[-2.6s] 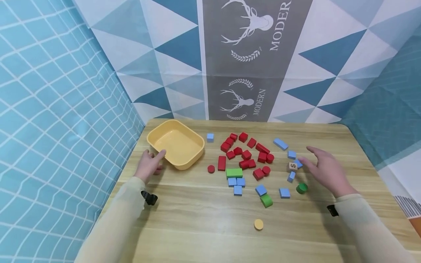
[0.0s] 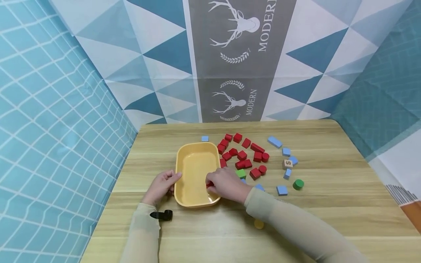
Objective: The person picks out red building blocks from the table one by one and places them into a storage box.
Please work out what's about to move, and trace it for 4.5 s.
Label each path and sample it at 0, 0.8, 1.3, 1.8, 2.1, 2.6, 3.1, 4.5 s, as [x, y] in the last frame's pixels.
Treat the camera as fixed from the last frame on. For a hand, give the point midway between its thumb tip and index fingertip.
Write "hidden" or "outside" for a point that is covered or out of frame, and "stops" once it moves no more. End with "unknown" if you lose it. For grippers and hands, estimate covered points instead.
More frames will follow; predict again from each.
flat red rectangular block: [223, 163] [223, 163] [223, 163] [222, 168] [223, 173] [223, 174] [223, 173] [207, 171]
right hand: [204, 190] [207, 171] [221, 172] [215, 172] [215, 173] [216, 174] [217, 173] [201, 171]

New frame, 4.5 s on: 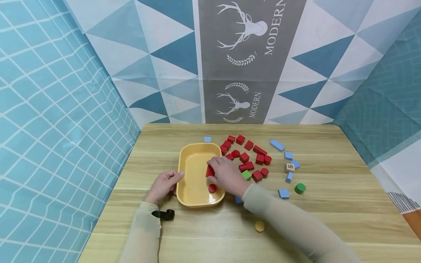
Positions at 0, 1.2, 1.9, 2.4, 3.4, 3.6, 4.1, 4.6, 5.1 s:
red cylinder block: [231, 139] [231, 139] [231, 138] [221, 147] [198, 170] [197, 172] [194, 175] stops
right hand: [204, 171] [215, 153] [226, 142] [226, 144] [191, 171] [191, 173] [192, 173] [191, 172] [210, 144]

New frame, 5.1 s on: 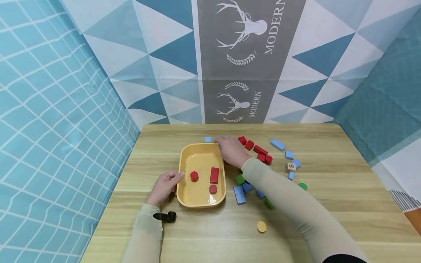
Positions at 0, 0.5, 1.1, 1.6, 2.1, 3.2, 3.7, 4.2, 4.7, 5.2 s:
red cube block: [224, 152] [223, 152] [224, 152] [225, 151] [207, 157] [207, 160] stops
right hand: [211, 145] [215, 153] [220, 155] [221, 152] [203, 158] [205, 165] [205, 165] [207, 155] [226, 152] [227, 153]

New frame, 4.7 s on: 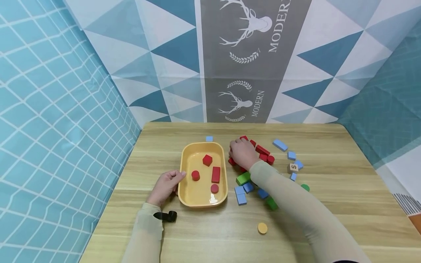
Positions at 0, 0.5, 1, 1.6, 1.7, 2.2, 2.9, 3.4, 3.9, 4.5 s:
red cube block: [234, 150] [231, 151] [229, 145] [208, 192] stops
small red block: [232, 161] [232, 161] [232, 161] [232, 161] [232, 161] [232, 161] [232, 161] [231, 164] [230, 167] [229, 171]
right hand: [228, 152] [229, 152] [224, 148] [201, 193] [201, 193] [201, 193] [203, 183] [226, 165] [227, 169] [227, 171]

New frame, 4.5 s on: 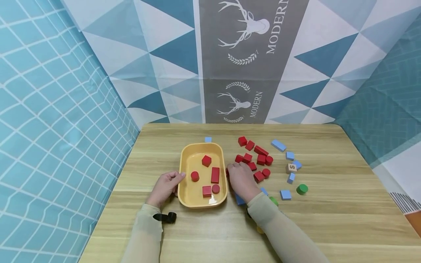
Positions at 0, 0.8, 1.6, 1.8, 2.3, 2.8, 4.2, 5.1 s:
small red block: [228, 172] [215, 185] [219, 185] stops
red cylinder block: hidden hidden hidden [242, 168] [241, 167] [202, 182] stops
right hand: [226, 171] [210, 177] [235, 164] [238, 167] [236, 169] [196, 182] [193, 189] [233, 172]

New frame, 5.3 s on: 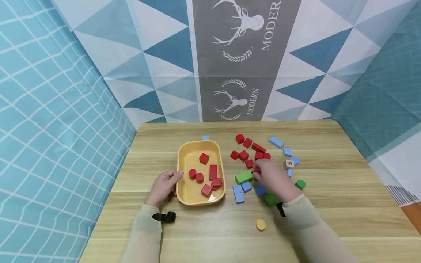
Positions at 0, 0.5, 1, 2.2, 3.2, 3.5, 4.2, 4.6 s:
red cube block: [256, 172] [254, 172] [254, 172] [206, 179] stops
red cylinder block: [265, 170] [265, 170] [265, 170] [265, 170] [266, 171] [265, 171] [212, 181] [214, 183]
right hand: [249, 173] [251, 175] [252, 176] [203, 184] [261, 171] [260, 174] [205, 184] [207, 182]

